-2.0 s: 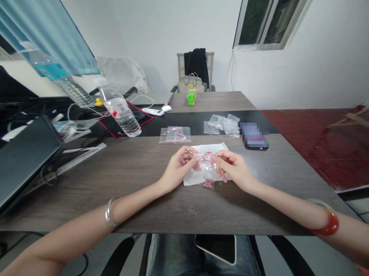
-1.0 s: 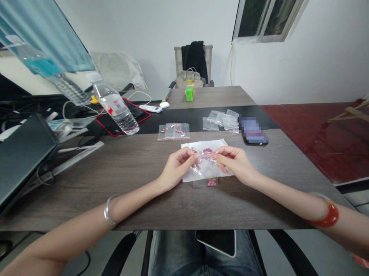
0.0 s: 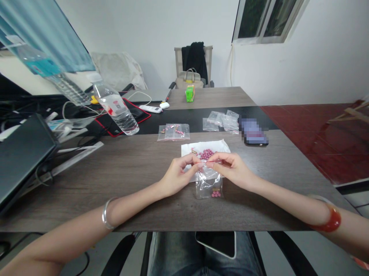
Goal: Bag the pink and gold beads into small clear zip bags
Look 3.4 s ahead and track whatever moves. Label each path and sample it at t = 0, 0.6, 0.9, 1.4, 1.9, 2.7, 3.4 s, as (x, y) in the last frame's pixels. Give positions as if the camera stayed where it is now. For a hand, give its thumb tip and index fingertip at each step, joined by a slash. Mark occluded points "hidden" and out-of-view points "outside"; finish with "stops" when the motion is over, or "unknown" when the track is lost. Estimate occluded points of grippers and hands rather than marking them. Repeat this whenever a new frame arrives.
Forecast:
small clear zip bag with beads: (209, 182) (208, 182) (210, 183) (206, 173) (206, 177) (204, 153) (180, 125)
left hand: (203, 164)/(201, 172) (201, 163)/(199, 168) (202, 164)/(199, 170) (198, 157)/(195, 164) (200, 160)/(197, 167) (195, 148)/(194, 152) (180, 118)/(177, 112)
right hand: (206, 165)/(207, 168) (207, 165)/(206, 166) (206, 165)/(207, 169) (208, 159)/(212, 163) (207, 163)/(208, 168) (213, 145)/(206, 149) (187, 121)/(182, 114)

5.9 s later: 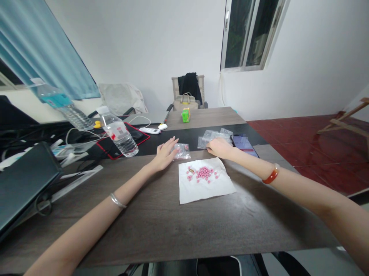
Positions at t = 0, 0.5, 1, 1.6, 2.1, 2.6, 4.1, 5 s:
small clear zip bag: (204, 143) (182, 144) (190, 179) (190, 181) (187, 179) (185, 179) (182, 173) (181, 172)
left hand: (178, 149)/(180, 141) (188, 162)/(184, 163) (200, 188)/(195, 163) (199, 188)/(193, 165) (199, 185)/(194, 171) (195, 187)/(191, 167) (191, 177)/(185, 161) (192, 174)/(186, 160)
right hand: (209, 149)/(210, 151) (195, 147)/(196, 149) (194, 182)/(199, 178) (195, 184)/(191, 178) (207, 171)/(207, 170) (209, 184)/(206, 183) (198, 183)/(199, 183) (199, 173)/(197, 173)

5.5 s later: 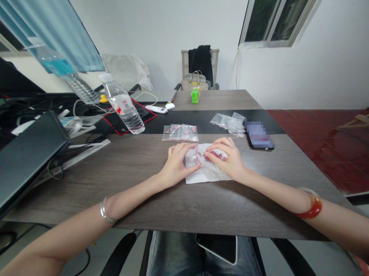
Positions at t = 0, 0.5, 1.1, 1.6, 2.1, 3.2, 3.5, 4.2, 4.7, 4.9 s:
left hand: (201, 165)/(199, 147) (203, 165)/(200, 147) (198, 157)/(194, 142) (202, 166)/(200, 147) (199, 159)/(198, 143) (199, 158)/(197, 144) (201, 164)/(200, 148) (199, 159)/(197, 144) stops
right hand: (206, 154)/(206, 153) (207, 155)/(200, 151) (206, 160)/(206, 161) (206, 154)/(203, 153) (208, 152)/(201, 150) (206, 155)/(207, 157) (207, 152)/(206, 153) (204, 160)/(196, 156) (205, 161)/(197, 159) (205, 160)/(197, 159)

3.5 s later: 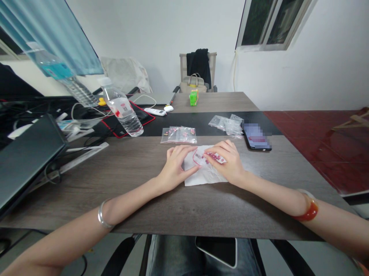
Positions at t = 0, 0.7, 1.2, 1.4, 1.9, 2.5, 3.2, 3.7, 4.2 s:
left hand: (200, 166)/(199, 150) (198, 162)/(195, 146) (198, 162)/(195, 146) (197, 161)/(195, 146) (199, 162)/(195, 147) (199, 163)/(196, 147) (198, 162)/(194, 146) (196, 161)/(193, 146) (195, 160)/(191, 145)
right hand: (206, 154)/(205, 155) (203, 162)/(195, 158) (204, 163)/(196, 161) (204, 162)/(196, 161) (202, 163)/(195, 162) (201, 162)/(197, 163) (200, 157)/(198, 153) (196, 152)/(194, 151) (198, 143)/(197, 144)

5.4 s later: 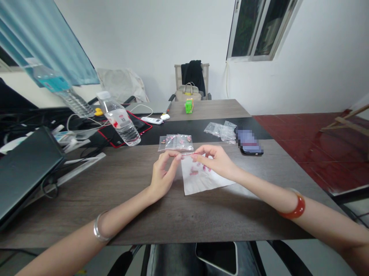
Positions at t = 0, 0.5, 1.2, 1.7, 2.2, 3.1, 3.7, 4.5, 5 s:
small clear zip bag: (190, 166) (198, 164) (205, 143) (209, 142) (208, 145) (205, 156) (206, 144) (211, 138) (197, 140)
left hand: (180, 157)/(181, 159) (194, 155)/(191, 161) (204, 133)/(204, 138) (204, 134)/(204, 137) (204, 138)/(201, 140) (205, 144)/(202, 149) (170, 121)/(172, 128) (156, 134)/(144, 133) (151, 137)/(150, 140)
right hand: (191, 157)/(191, 160) (204, 156)/(204, 159) (212, 136)/(211, 141) (211, 133)/(211, 139) (210, 135)/(211, 141) (205, 147)/(206, 150) (208, 141)/(206, 144) (214, 133)/(205, 133) (199, 137)/(189, 137)

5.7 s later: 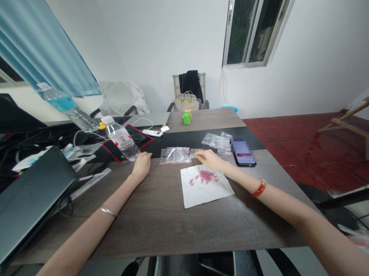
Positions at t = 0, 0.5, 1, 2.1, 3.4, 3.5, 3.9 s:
small clear zip bag: (192, 155) (189, 154) (189, 155) (185, 153) stops
left hand: (148, 158)/(153, 157) (197, 184)/(203, 183) (197, 177)/(201, 177) (184, 156)/(186, 148) (180, 156)/(181, 146) (180, 154)/(181, 144) (192, 161)/(183, 141)
right hand: (196, 158)/(194, 161) (194, 151)/(193, 153) (191, 166)/(188, 167) (191, 167)/(185, 160) (211, 149)/(212, 152) (211, 147)/(210, 149) (210, 137)/(210, 137)

